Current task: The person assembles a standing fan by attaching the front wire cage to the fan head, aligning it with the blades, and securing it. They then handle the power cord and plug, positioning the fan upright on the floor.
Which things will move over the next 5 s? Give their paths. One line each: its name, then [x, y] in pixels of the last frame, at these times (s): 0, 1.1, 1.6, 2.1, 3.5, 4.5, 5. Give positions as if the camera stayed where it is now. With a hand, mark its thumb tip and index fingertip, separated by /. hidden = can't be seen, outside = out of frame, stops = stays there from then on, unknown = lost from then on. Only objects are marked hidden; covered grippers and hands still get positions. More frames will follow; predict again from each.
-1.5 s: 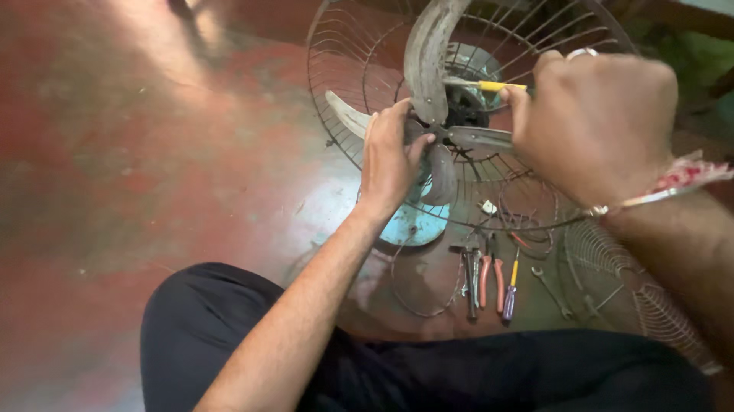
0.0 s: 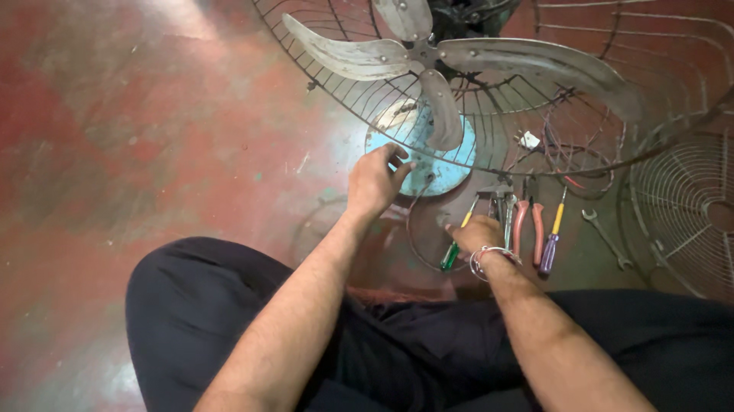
standing fan with blue base: [423, 57] [427, 65] [451, 45] stops
round front wire cage: [718, 215] [718, 215] [718, 215] [718, 215] [718, 215] outside outside
left hand: [412, 166]/[402, 158] [403, 190]/[381, 141] [402, 175]/[384, 133] [403, 182]/[386, 135] [599, 254]/[634, 225] [585, 229]/[611, 186] [514, 221]/[512, 176]
right hand: [447, 224]/[462, 243] [424, 195]/[460, 167] [436, 173]/[464, 133] [438, 175]/[469, 136] [648, 301]/[679, 279] outside outside

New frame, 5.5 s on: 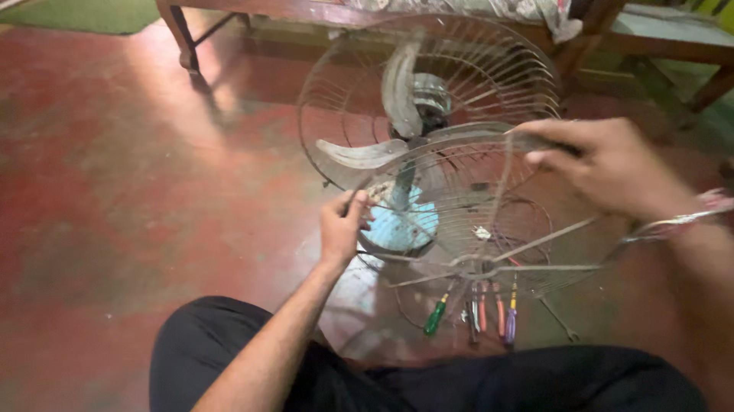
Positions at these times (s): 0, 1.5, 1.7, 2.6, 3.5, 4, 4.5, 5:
round front wire cage: [476, 235] [398, 234] [397, 234] [394, 224] [387, 218] [390, 217] [392, 214] [388, 209]
left hand: [363, 194]/[373, 203] [353, 155]/[349, 153] [352, 154]/[349, 154] [342, 146]/[335, 159] [311, 188]/[277, 174] [312, 192]/[275, 175] [290, 191]/[280, 174] [278, 183]/[276, 182]
right hand: [534, 162]/[518, 134] [404, 171]/[410, 151] [405, 174]/[411, 150] [479, 191]/[500, 170] [485, 226]/[500, 207] [480, 231]/[492, 217] [483, 231]/[500, 210] [494, 225]/[513, 209]

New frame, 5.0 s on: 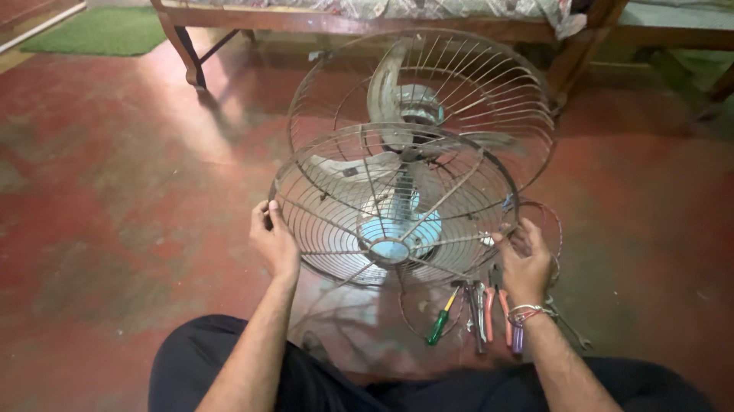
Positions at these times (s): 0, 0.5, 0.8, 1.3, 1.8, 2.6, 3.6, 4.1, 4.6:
round front wire cage: [392, 220] [398, 195] [407, 172] [401, 173] [399, 194] [401, 241] [398, 240] [420, 246] [441, 250]
left hand: [273, 202]/[271, 200] [269, 168]/[271, 167] [271, 143]/[274, 146] [269, 151]/[276, 152] [265, 163]/[273, 169] [290, 191]/[284, 190] [369, 183]/[353, 169] [363, 184]/[364, 180] [397, 190]/[394, 182]
right hand: [496, 236]/[516, 219] [513, 212]/[530, 196] [526, 187]/[546, 172] [526, 188]/[548, 172] [516, 203]/[533, 167] [509, 188]/[498, 186] [507, 191]/[503, 185] [534, 197]/[531, 190] [467, 182]/[462, 174]

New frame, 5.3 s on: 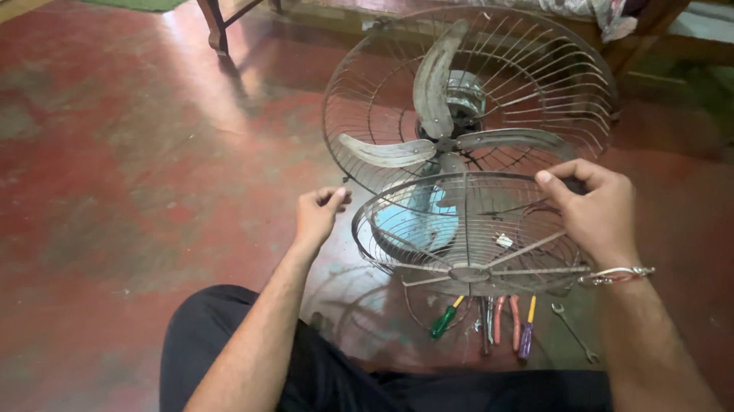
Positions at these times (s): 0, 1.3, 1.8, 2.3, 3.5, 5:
round front wire cage: [468, 245] [446, 166] [435, 119] [437, 117] [430, 108] [442, 144]
left hand: [341, 191]/[347, 193] [351, 171]/[306, 136] [325, 111]/[286, 72] [326, 109]/[286, 68] [324, 115]/[290, 82] [341, 166]/[308, 146]
right hand: [541, 176]/[544, 176] [587, 180]/[598, 172] [586, 143]/[607, 129] [580, 143]/[640, 100] [590, 112]/[640, 104] [592, 141]/[644, 102]

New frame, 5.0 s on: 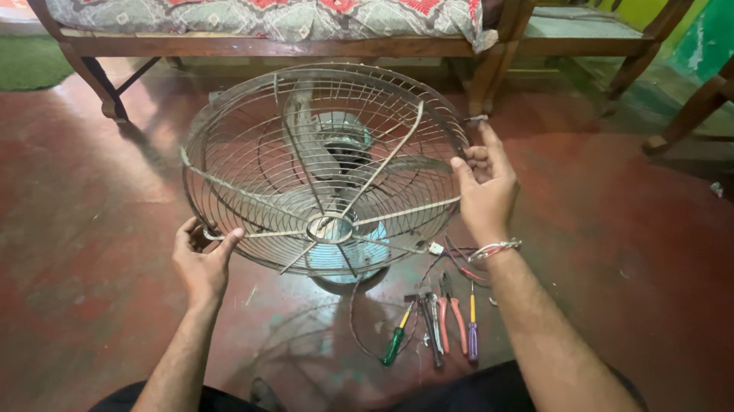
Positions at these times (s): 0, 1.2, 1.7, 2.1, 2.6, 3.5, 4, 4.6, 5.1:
round front wire cage: [328, 192] [333, 204] [339, 190] [337, 186] [341, 185] [340, 186] [341, 191] [345, 223] [340, 246]
left hand: [240, 232]/[201, 219] [250, 241]/[215, 229] [256, 231]/[220, 221] [258, 230]/[225, 218] [262, 225]/[234, 207] [262, 229]/[232, 215] [260, 230]/[227, 217] [262, 254]/[225, 239] [266, 274]/[226, 256]
right hand: [455, 163]/[482, 123] [458, 170]/[467, 131] [467, 142]/[497, 127] [465, 138]/[491, 122] [464, 142]/[480, 124] [467, 148]/[475, 134] [466, 150]/[476, 137] [459, 195]/[466, 186] [440, 223]/[445, 211]

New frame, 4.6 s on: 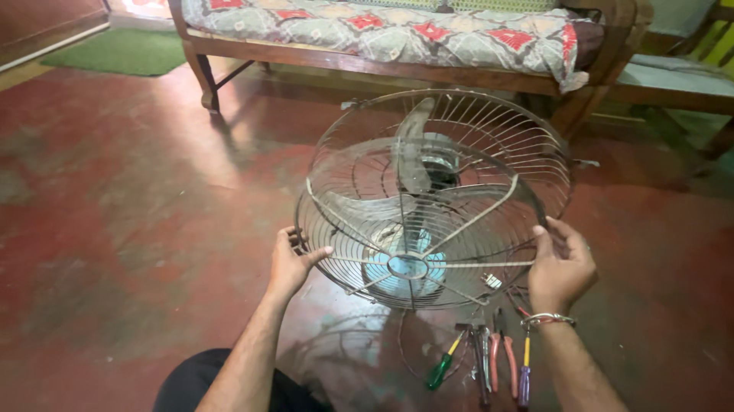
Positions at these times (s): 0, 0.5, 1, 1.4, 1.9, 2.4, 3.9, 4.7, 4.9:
round front wire cage: [415, 236] [403, 256] [399, 261] [393, 263] [385, 264] [377, 259] [388, 255] [403, 257] [406, 257]
left hand: [330, 251]/[298, 231] [327, 269]/[294, 246] [344, 242]/[301, 194] [386, 231]/[366, 188] [387, 233]/[365, 187] [385, 228]/[363, 184] [386, 231]/[366, 188] [392, 230]/[375, 189] [393, 229]/[376, 188]
right hand: [540, 228]/[550, 221] [510, 253]/[519, 242] [508, 250]/[516, 238] [516, 251]/[526, 237] [373, 120]/[385, 87] [369, 99]/[374, 101] [431, 90]/[432, 85] [508, 104]/[509, 87] [515, 108]/[515, 89]

